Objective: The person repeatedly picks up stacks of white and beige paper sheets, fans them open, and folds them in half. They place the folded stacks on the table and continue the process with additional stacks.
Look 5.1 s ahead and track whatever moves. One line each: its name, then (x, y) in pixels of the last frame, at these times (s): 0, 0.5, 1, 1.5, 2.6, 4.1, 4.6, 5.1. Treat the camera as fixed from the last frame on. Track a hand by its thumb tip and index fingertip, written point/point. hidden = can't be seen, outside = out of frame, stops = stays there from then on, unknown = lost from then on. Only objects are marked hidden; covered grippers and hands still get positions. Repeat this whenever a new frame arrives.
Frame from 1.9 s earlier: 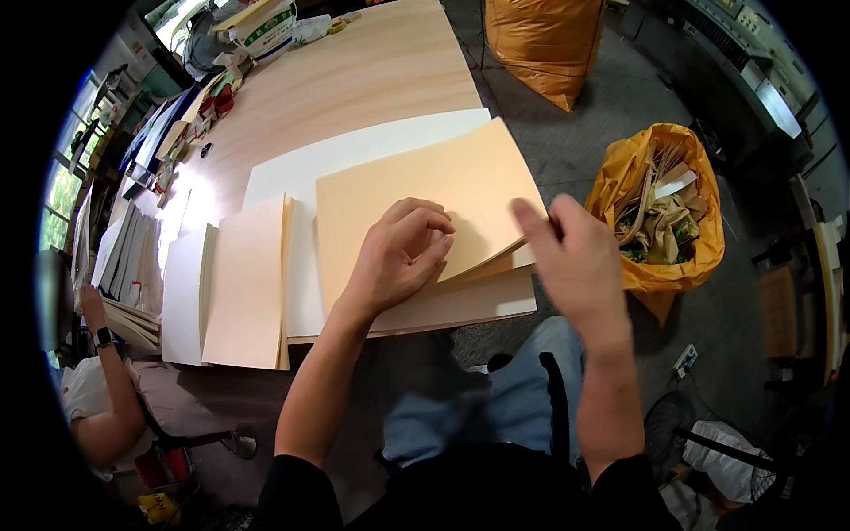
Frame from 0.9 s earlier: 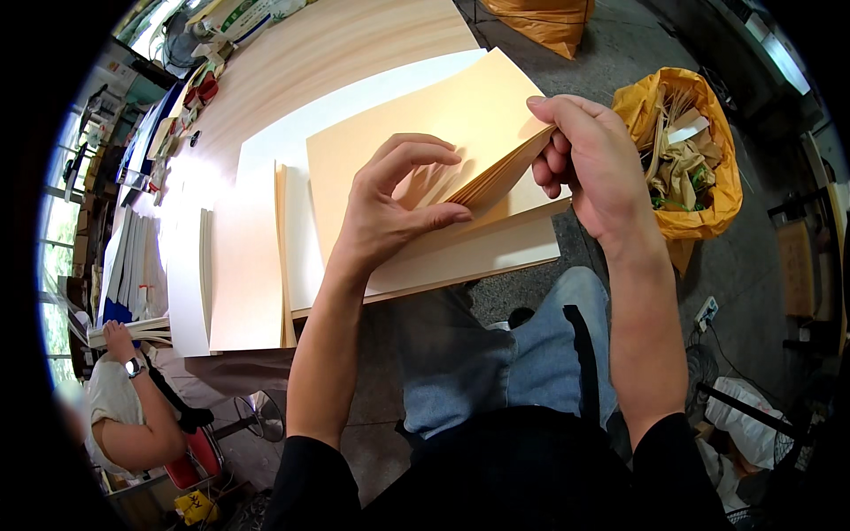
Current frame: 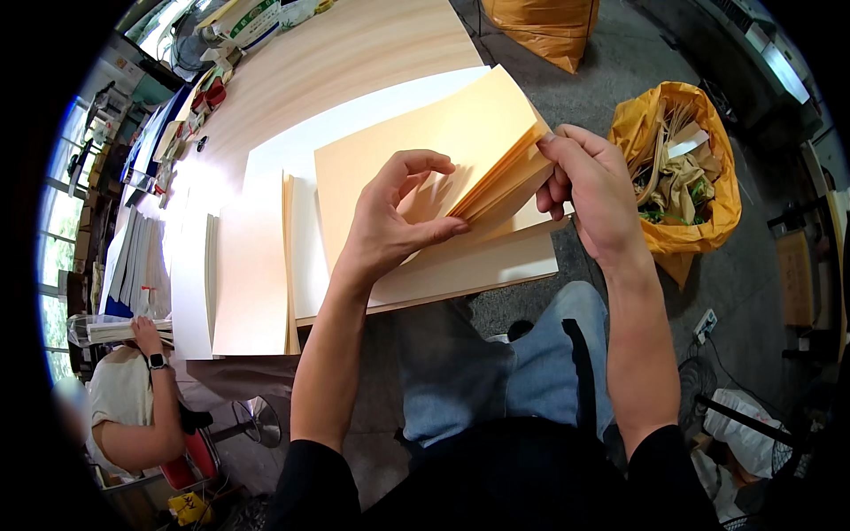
left hand: (460, 215)/(446, 159) (471, 221)/(468, 175) (474, 230)/(458, 172) (435, 198)/(449, 147) (472, 224)/(467, 176) (470, 228)/(479, 185) (450, 200)/(475, 163) (470, 231)/(471, 187)
right hand: (545, 132)/(549, 171) (531, 121)/(551, 162) (533, 116)/(546, 163) (529, 123)/(542, 164) (528, 118)/(538, 163) (532, 124)/(537, 159) (522, 140)/(536, 175) (530, 126)/(535, 160)

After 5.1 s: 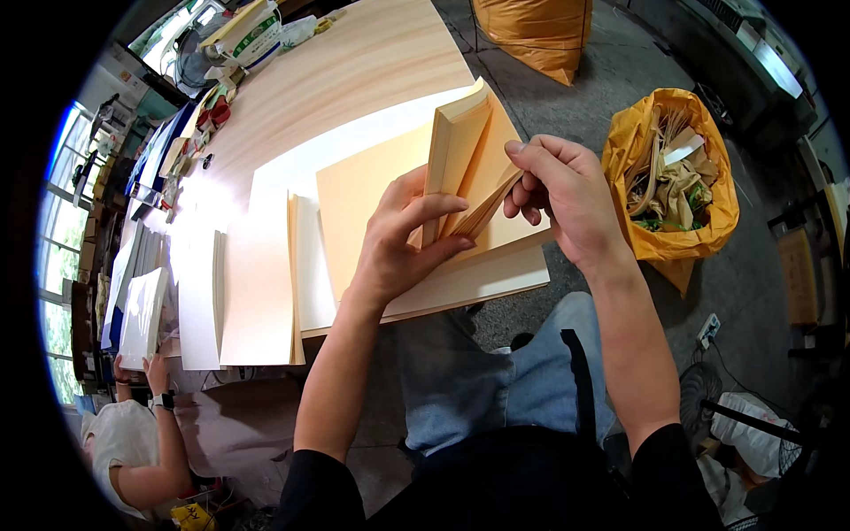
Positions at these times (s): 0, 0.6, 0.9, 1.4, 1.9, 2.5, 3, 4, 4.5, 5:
left hand: (466, 245)/(465, 203) (448, 218)/(473, 187) (466, 237)/(475, 205) (450, 226)/(467, 192) (466, 245)/(468, 206) (463, 242)/(468, 204) (448, 218)/(481, 195) (467, 246)/(470, 204) stops
right hand: (517, 144)/(523, 176) (507, 161)/(525, 193) (519, 148)/(525, 182) (517, 154)/(524, 190) (516, 148)/(522, 180) (526, 148)/(524, 186) (525, 172)/(526, 206) (528, 167)/(529, 195) stops

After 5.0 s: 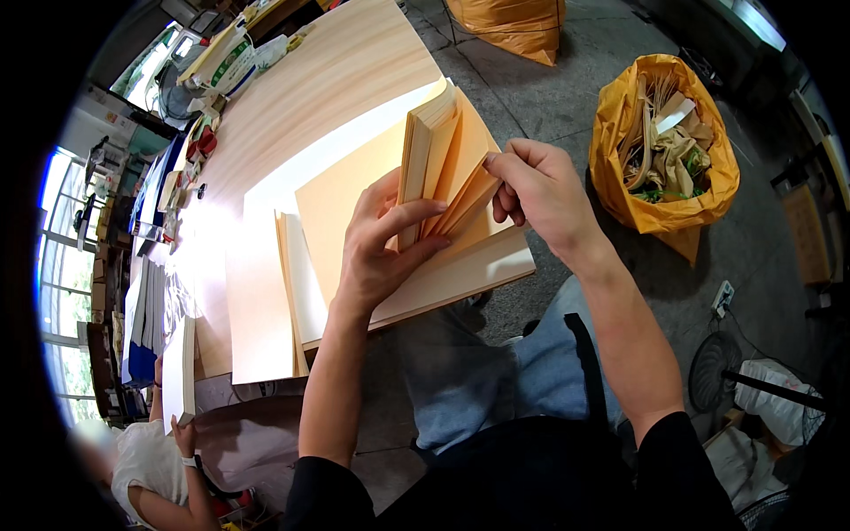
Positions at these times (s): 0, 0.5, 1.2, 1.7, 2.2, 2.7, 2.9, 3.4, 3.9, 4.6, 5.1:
stack of beige paper sheets: (398, 159) (402, 160) (369, 145) (406, 185) (320, 185) (279, 291) (294, 293) (268, 289) (258, 271) (255, 274) (214, 266)
stack of beige paper sheets: (263, 300) (263, 300) (263, 300) (263, 300) (263, 300) (263, 300) (261, 298) (257, 292) (239, 263) (241, 266) (211, 261)
left hand: (444, 243)/(442, 205) (441, 242)/(443, 211) (276, 203)/(277, 192) (334, 235)/(324, 207) (285, 271)/(276, 249) (280, 349)/(302, 339) (299, 350)/(324, 367) (264, 350)/(257, 349) (246, 335)/(234, 336) (245, 330)/(234, 329) (196, 322)/(199, 312)
right hand: (494, 152)/(497, 188) (526, 93)/(473, 134) (481, 116)/(466, 99) (494, 155)/(493, 135) (415, 133)/(409, 113) (270, 222)/(277, 201) (295, 228)/(295, 202) (274, 221)/(277, 209) (282, 212)/(276, 197) (286, 209)/(276, 202) (259, 211)/(245, 199)

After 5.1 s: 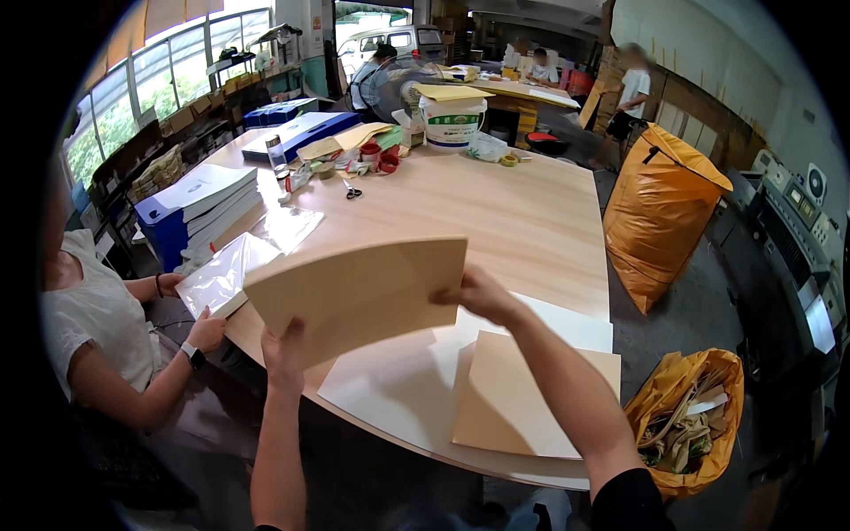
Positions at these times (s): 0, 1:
stack of beige paper sheets: (359, 295) (547, 311)
stack of beige paper sheets: (359, 287) (552, 312)
left hand: (300, 315)/(299, 302) (503, 291)/(476, 278)
right hand: (437, 301)/(429, 275) (596, 315)/(596, 320)

